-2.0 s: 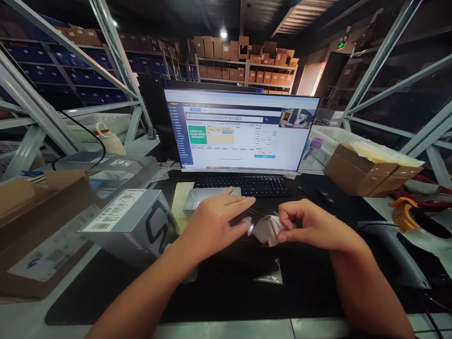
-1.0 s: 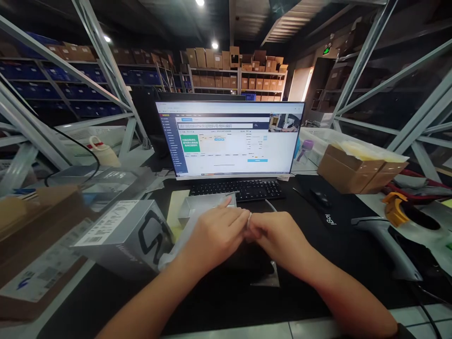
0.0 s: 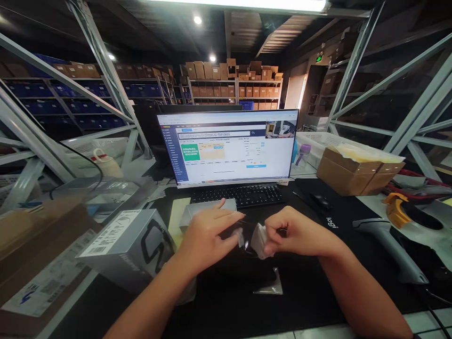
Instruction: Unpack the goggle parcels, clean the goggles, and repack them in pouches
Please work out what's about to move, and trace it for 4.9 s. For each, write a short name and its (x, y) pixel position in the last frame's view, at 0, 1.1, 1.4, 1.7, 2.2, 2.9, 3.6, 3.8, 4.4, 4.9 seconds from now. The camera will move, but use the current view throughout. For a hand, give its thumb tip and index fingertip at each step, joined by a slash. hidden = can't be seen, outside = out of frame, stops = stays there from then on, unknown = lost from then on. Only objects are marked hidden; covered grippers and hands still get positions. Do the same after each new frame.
clear goggles: (251, 237) (244, 207) (251, 210) (259, 207) (244, 213) (245, 216) (248, 227) (244, 227) (248, 217) (254, 211)
white cleaning wipe: (260, 241) (245, 220) (257, 238) (277, 224) (249, 217) (254, 221) (254, 231) (249, 233) (255, 218) (265, 220)
left hand: (235, 228)/(246, 219) (241, 230)/(244, 211) (243, 239)/(252, 215) (245, 243)/(258, 226) (245, 223)/(241, 215) (245, 230)/(245, 235) (247, 234)/(246, 231) (247, 236)/(248, 232) (244, 230)/(244, 238) (241, 228)/(251, 228)
right hand: (264, 253)/(286, 244) (240, 225)/(259, 230) (246, 229)/(274, 233) (268, 207)/(294, 206) (243, 227)/(267, 233) (255, 218)/(272, 234) (249, 236)/(272, 259) (242, 246)/(267, 268) (251, 222)/(274, 240) (269, 199)/(288, 208)

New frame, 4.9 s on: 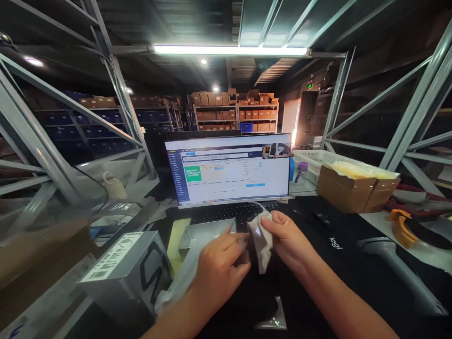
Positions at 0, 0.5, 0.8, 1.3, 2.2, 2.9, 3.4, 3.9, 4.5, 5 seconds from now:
clear goggles: (251, 232) (260, 244) (259, 243) (257, 256) (250, 261) (250, 259) (254, 226) (235, 227) (248, 234) (251, 233)
white cleaning wipe: (261, 240) (298, 208) (289, 206) (256, 246) (256, 255) (252, 253) (287, 202) (234, 236) (260, 235) (266, 238)
left hand: (240, 250)/(249, 249) (243, 258)/(249, 258) (242, 258)/(246, 261) (244, 270)/(246, 269) (242, 270)/(242, 272) (247, 267)/(247, 272) (237, 246)/(240, 244) (237, 242)/(236, 246) (249, 256)/(250, 250) (247, 254)/(253, 245)
right hand: (263, 219)/(284, 228) (302, 197)/(308, 187) (295, 205)/(297, 198) (270, 257)/(258, 242) (260, 278)/(281, 263) (254, 270)/(273, 267) (287, 202)/(304, 212) (240, 247)/(257, 259) (253, 237)/(274, 255) (264, 216)/(278, 233)

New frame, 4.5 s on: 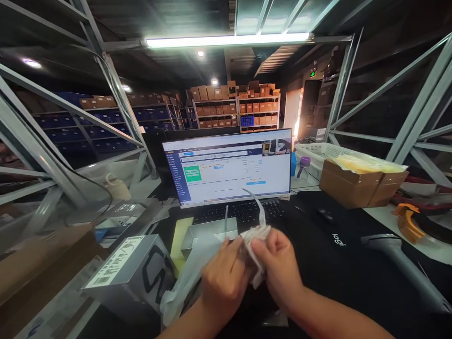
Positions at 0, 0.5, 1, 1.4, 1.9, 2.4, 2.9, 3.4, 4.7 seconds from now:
clear goggles: (246, 237) (250, 236) (214, 212) (221, 229) (249, 219) (250, 233) (246, 237) (238, 224) hidden
white cleaning wipe: (255, 247) (261, 248) (302, 248) (302, 255) stops
left hand: (248, 259)/(250, 253) (247, 256)/(252, 247) (218, 228)/(217, 223) (210, 217)/(214, 220) (235, 239)/(230, 227) (220, 230)/(226, 233) (220, 234)/(229, 235) (220, 221)/(220, 223) (215, 256)/(213, 245)
right hand: (251, 243)/(273, 259) (262, 221)/(277, 235) (295, 235)/(295, 234) (246, 246)/(236, 241) (280, 210)/(275, 208) (272, 215)/(263, 214) (264, 218)/(259, 218) (258, 223)/(257, 221) unknown

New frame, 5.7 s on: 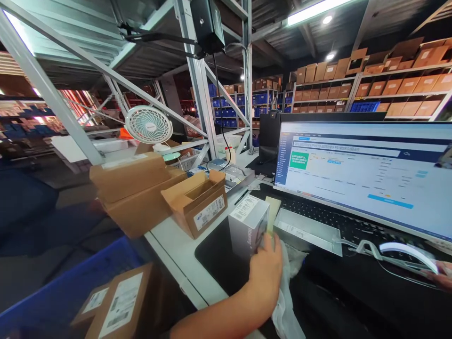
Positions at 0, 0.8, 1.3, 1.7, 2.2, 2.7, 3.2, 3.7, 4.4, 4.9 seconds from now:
white protective sleeve: (284, 297) (434, 282) (412, 315) (437, 325) outside outside (381, 296) hidden outside outside
left hand: (268, 256)/(274, 235) (327, 251)/(330, 253) (354, 321)/(351, 315) (359, 312)/(373, 315) outside outside (354, 313)/(361, 312) (387, 292)/(391, 302) (374, 337)/outside outside

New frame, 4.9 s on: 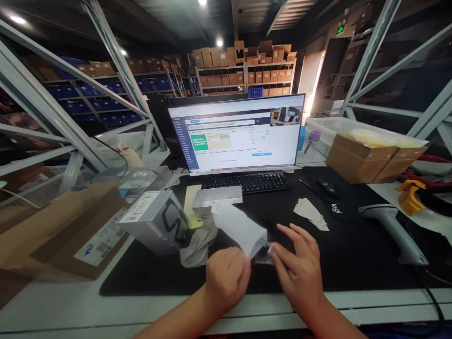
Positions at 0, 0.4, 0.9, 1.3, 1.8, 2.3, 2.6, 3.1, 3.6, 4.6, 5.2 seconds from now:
white protective sleeve: (239, 228) (280, 221) (291, 209) (292, 210) (309, 205) (315, 265) (298, 271) (300, 272) hidden hidden hidden
grey drawstring pouch: (198, 243) (198, 243) (209, 241) (208, 235) (240, 216) (241, 219) (239, 218) (251, 234) (250, 245) (249, 250) (259, 233)
left hand: (246, 259)/(249, 274) (232, 246)/(235, 246) (212, 228)/(208, 223) (203, 224)/(204, 224) (246, 228)/(250, 227) (243, 249)/(251, 238) (243, 252)/(251, 227) (268, 274)/(275, 249) (255, 292)/(263, 278) (231, 270)/(234, 272) (233, 275)/(235, 281)
right hand: (278, 248)/(270, 249) (289, 235)/(285, 230) (299, 224)/(301, 213) (298, 228)/(300, 219) (315, 223)/(315, 212) (332, 269)/(332, 274) (315, 291)/(308, 278) (288, 271)/(283, 257) (275, 257)/(274, 268) (284, 240)/(282, 239) (327, 215)/(328, 211)

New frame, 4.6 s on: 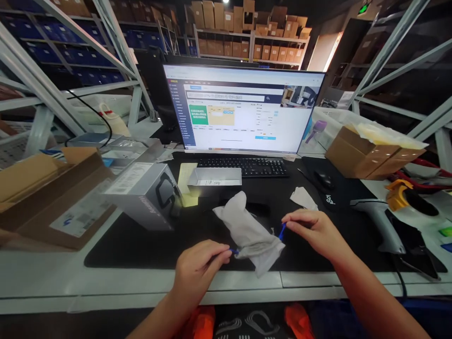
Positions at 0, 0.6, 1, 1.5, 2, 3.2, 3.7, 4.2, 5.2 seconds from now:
grey drawstring pouch: (249, 233) (259, 217) (264, 213) (260, 206) (250, 219) (237, 214) (237, 214) (237, 214) (246, 210)
black goggle case: (251, 209) (251, 209) (251, 209) (251, 209) (251, 209) (243, 220) (240, 227) (236, 233) (245, 220)
small clear plastic packet: (263, 240) (263, 240) (263, 240) (263, 240) hidden (263, 241) (305, 215) (237, 210) hidden
left hand: (229, 250)/(232, 252) (230, 254)/(231, 260) (238, 210)/(239, 214) (253, 224)/(252, 207) (237, 242)/(245, 239) (232, 230)/(226, 223) (229, 237)/(233, 233) (228, 243)/(233, 240) (231, 228)/(231, 197)
right hand: (285, 225)/(281, 224) (327, 205)/(328, 201) (326, 192)/(325, 186) (275, 215)/(269, 200) (255, 227)/(257, 208) (273, 247)/(265, 236) (308, 223)/(298, 223) (252, 212)/(244, 208) (270, 242)/(265, 214)

